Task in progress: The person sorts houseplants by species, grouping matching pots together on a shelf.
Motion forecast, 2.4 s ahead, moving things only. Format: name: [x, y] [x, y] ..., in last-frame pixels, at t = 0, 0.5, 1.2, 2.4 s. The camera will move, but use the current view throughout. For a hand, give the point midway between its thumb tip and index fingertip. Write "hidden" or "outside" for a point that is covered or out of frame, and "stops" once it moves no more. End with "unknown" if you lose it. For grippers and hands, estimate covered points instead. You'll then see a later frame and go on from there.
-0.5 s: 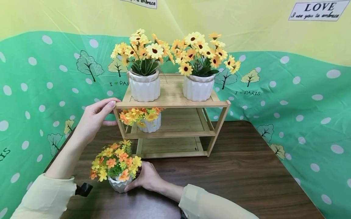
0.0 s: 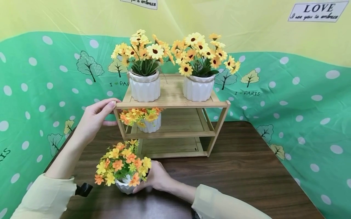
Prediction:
white pot of orange and yellow flowers: [125, 171] [145, 167] [186, 132] hidden
right hand: [137, 179] [157, 175] [195, 143] unknown

